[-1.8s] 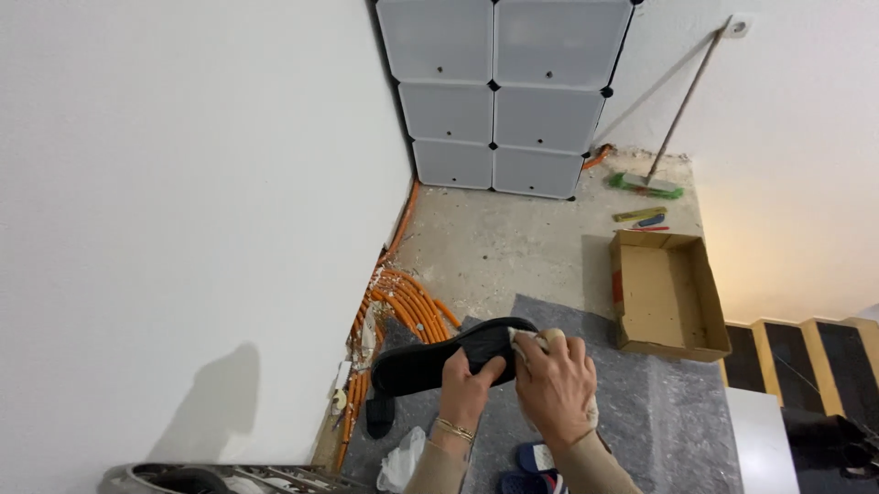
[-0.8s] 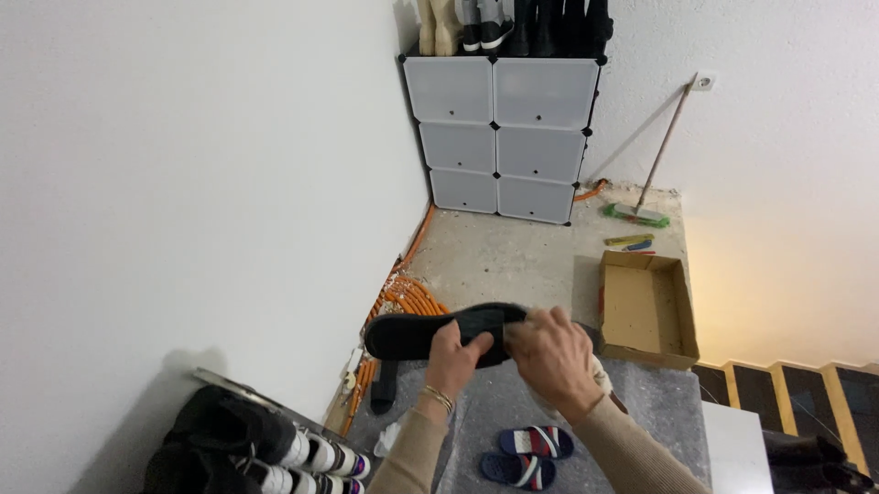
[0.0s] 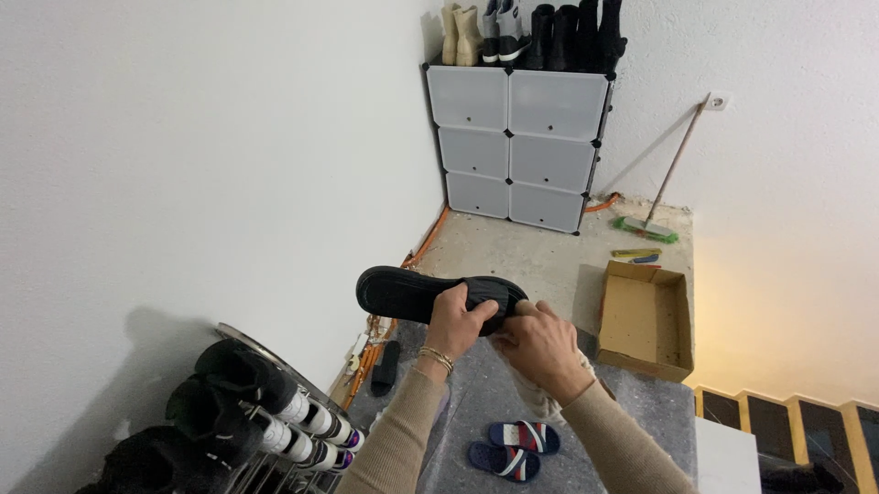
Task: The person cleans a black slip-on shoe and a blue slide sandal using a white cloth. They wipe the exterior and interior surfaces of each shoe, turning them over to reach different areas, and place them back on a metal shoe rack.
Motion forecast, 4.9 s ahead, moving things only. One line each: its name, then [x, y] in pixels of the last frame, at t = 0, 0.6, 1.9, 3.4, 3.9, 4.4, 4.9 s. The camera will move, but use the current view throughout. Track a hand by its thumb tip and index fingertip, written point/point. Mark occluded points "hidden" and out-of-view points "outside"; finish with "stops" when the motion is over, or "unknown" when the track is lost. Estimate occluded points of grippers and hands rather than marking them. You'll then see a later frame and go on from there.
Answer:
black slide sandal: [442, 298] [424, 295] [408, 301] [420, 303] [419, 296] [425, 283] [425, 289]
white cloth: [540, 387] [503, 355] [458, 301] [456, 287] [456, 283] [429, 319] [435, 330]
left hand: [495, 301]/[469, 314] [475, 300]/[443, 310] [452, 322]/[456, 318] [410, 303]/[430, 302] [366, 296]/[430, 273] [361, 299]/[432, 292] [372, 303]/[439, 299]
right hand: [499, 343]/[501, 332] [494, 299]/[501, 293] [444, 316]/[460, 272] [466, 308]/[457, 281] [456, 304]/[451, 272] [446, 346]/[426, 313] [439, 359]/[426, 324]

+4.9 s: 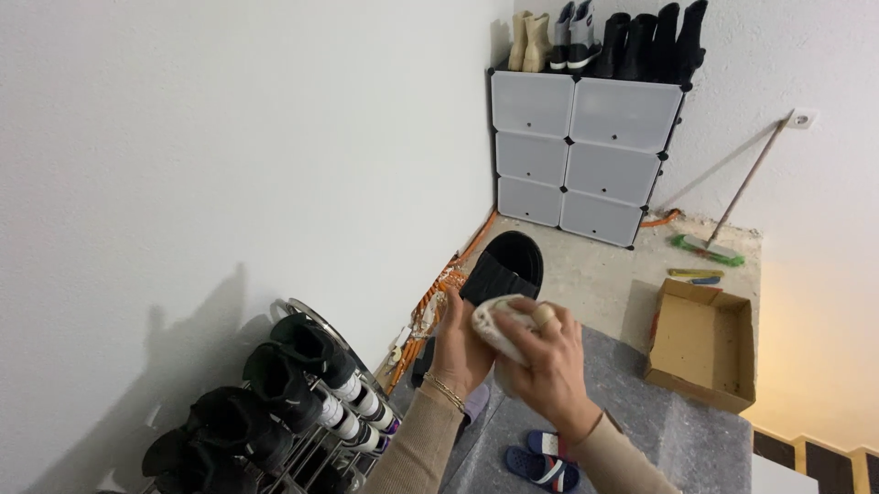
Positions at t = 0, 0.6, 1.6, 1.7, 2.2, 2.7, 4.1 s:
black slide sandal: [494, 283] [485, 272] [495, 276] [487, 267] [495, 268] [489, 291] [469, 287]
white cloth: [503, 324] [520, 316] [549, 267] [535, 296] [553, 278] [588, 280] [525, 293]
left hand: [443, 291]/[505, 294] [477, 280]/[496, 272] [472, 281]/[491, 281] [464, 270]/[493, 263] [497, 290]/[498, 262] [511, 322]/[510, 302] [508, 342]/[511, 339]
right hand: [505, 353]/[496, 316] [521, 306]/[525, 281] [552, 249]/[564, 223] [539, 300]/[550, 264] [557, 271]/[566, 252] [567, 250]/[570, 226] [525, 305]/[505, 279]

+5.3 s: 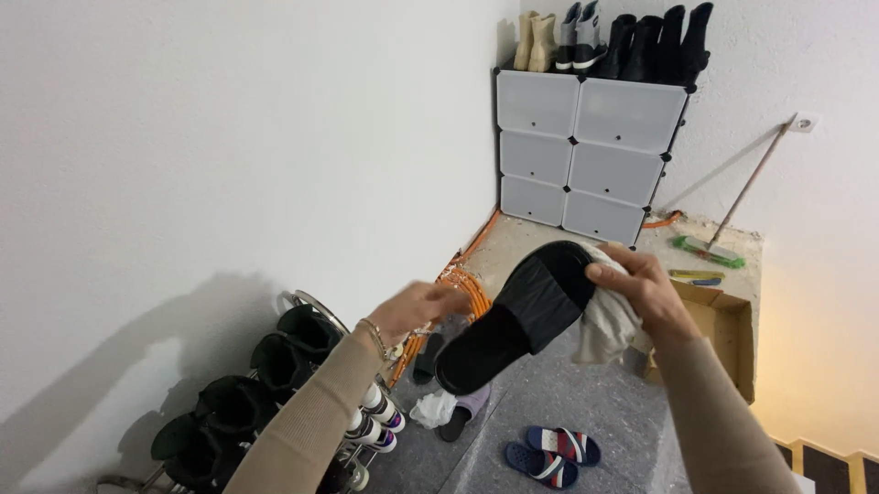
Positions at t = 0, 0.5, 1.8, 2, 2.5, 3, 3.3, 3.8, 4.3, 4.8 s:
black slide sandal: [519, 317] [510, 338] [499, 249] [507, 255] [502, 247] [491, 240] [471, 238] [479, 235] [501, 230] [505, 229]
white cloth: [604, 316] [594, 303] [514, 299] [536, 288] [526, 281] [511, 270] [495, 301] [500, 302] [520, 300] [527, 300]
left hand: [465, 301]/[471, 306] [469, 332]/[530, 363] [483, 281]/[507, 276] [497, 287]/[518, 282] [491, 277]/[514, 278] [478, 271]/[514, 272] [449, 264]/[490, 259] [458, 260]/[496, 258] [479, 252]/[514, 258] [485, 248]/[522, 261]
right hand: [592, 269]/[583, 262] [571, 256]/[555, 246] [498, 346]/[524, 277] [523, 298]/[549, 254] [530, 291]/[536, 251] [523, 285]/[517, 256] [513, 326]/[507, 290] [513, 328]/[514, 293] [527, 327]/[534, 293] [542, 334]/[543, 299]

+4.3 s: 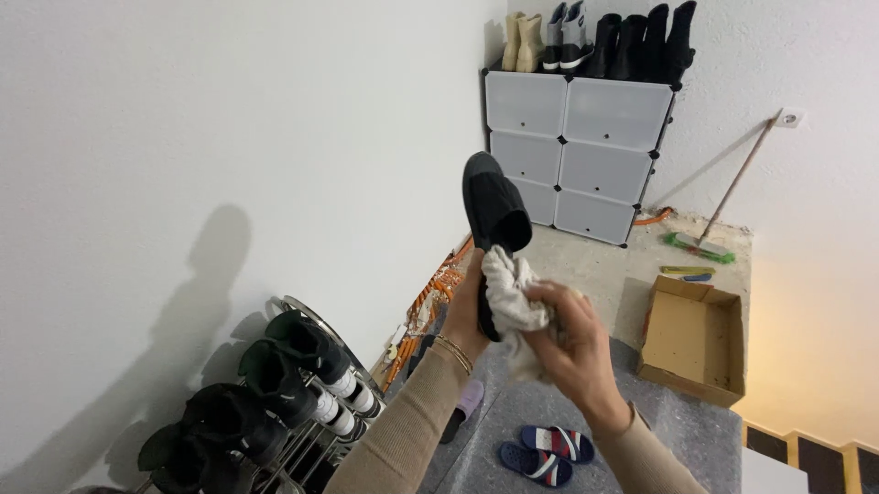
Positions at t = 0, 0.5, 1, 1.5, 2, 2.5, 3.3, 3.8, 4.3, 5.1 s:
black slide sandal: [496, 231] [500, 230] [506, 236] [504, 240] [518, 238] [509, 248] [520, 266] [499, 292] [485, 279] [505, 278]
white cloth: [515, 302] [522, 302] [523, 298] [523, 293] [535, 276] [530, 286] [565, 309] [564, 263] [537, 313] [565, 282]
left hand: [474, 253]/[509, 259] [480, 248]/[517, 262] [486, 252]/[529, 268] [481, 259]/[503, 275] [498, 261]/[534, 267] [489, 273]/[524, 283] [498, 286]/[513, 277] [502, 319]/[507, 304] [490, 299]/[497, 285] [513, 295]/[517, 283]
right hand: [522, 329]/[529, 294] [536, 335]/[537, 301] [539, 336]/[537, 309] [545, 336]/[535, 307] [555, 321]/[546, 289] [552, 318]/[547, 288] [554, 335]/[565, 302] [560, 265]/[583, 247] [536, 321]/[547, 284] [567, 285]/[572, 258]

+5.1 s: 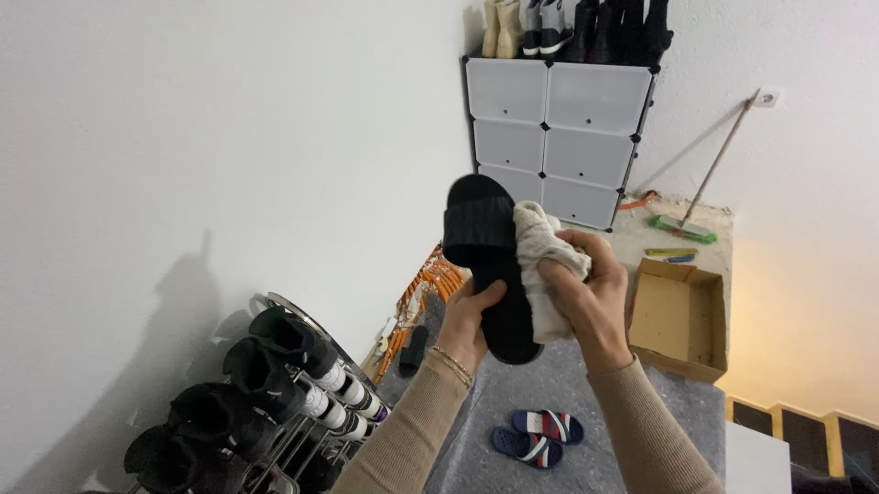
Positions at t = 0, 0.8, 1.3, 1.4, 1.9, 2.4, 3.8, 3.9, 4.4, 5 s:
black slide sandal: [490, 266] [460, 267] [461, 268] [466, 275] [491, 264] [564, 269] [519, 303] [519, 317] [513, 312] [498, 326]
white cloth: [547, 266] [547, 310] [552, 315] [570, 305] [595, 290] [642, 229] [573, 266] [574, 278] [559, 276] [545, 312]
left hand: [499, 283]/[503, 271] [474, 274]/[475, 266] [474, 275]/[476, 267] [485, 283]/[478, 273] [505, 278]/[495, 263] [526, 296]/[498, 316] [508, 276]/[509, 272] [515, 278]/[515, 274] [486, 261]/[492, 253] [464, 271]/[470, 260]
right hand: [548, 269]/[553, 243] [539, 329]/[563, 306] [548, 332]/[581, 312] [566, 316]/[598, 301] [563, 303]/[620, 278] [620, 267]/[664, 208] [546, 295]/[569, 255] [555, 294]/[581, 258] [542, 302]/[565, 265] [547, 341]/[539, 298]

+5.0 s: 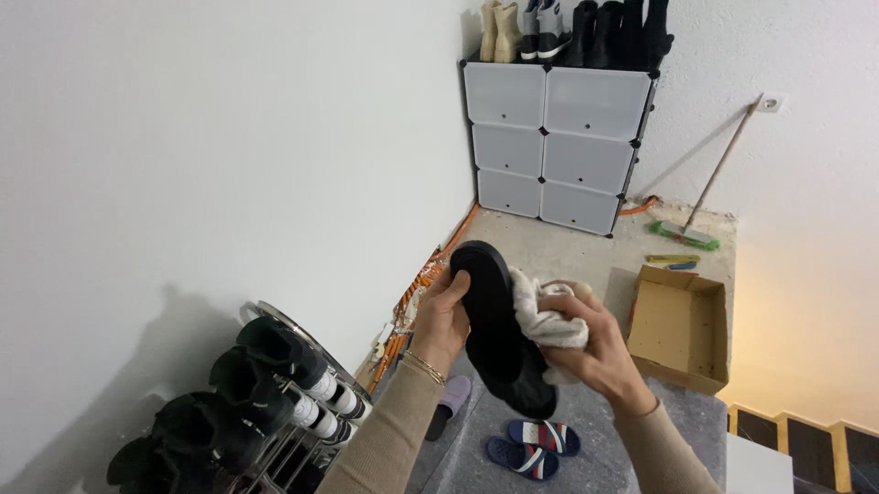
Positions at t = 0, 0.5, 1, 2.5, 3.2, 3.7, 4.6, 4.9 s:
black slide sandal: [499, 329] [470, 309] [451, 338] [388, 478] [342, 474] [322, 449] stops
white cloth: [547, 317] [532, 320] [507, 348] [490, 491] outside [348, 473] [359, 477] outside
left hand: [464, 272]/[470, 261] [426, 258]/[430, 249] [403, 284]/[408, 279] [455, 462]/[448, 460] outside outside/[292, 491] outside outside
right hand: [548, 346]/[540, 302] [540, 350]/[516, 325] [519, 378]/[492, 348] [468, 471]/[470, 451] outside [346, 451]/[342, 457] [355, 454]/[352, 460] [387, 477]/[382, 485]

